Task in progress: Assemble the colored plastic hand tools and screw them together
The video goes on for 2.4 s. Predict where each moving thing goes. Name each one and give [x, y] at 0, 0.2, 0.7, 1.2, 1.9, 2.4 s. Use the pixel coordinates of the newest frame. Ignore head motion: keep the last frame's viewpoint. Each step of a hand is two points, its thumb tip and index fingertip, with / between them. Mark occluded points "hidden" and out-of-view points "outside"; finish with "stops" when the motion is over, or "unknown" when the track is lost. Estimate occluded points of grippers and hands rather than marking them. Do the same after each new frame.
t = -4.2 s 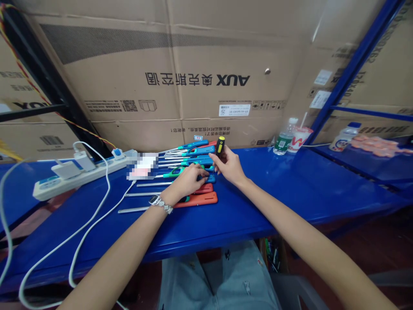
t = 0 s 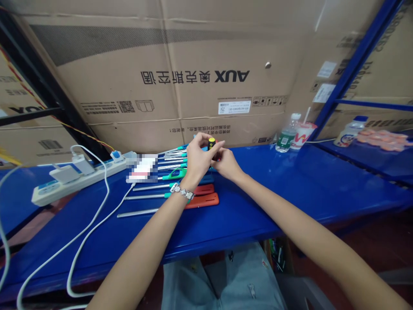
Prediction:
left hand: [226, 141]/[214, 140] [222, 141]/[223, 143] [221, 141]/[222, 144] [222, 143]/[223, 140] [221, 143]/[217, 139] [212, 145]/[213, 144]

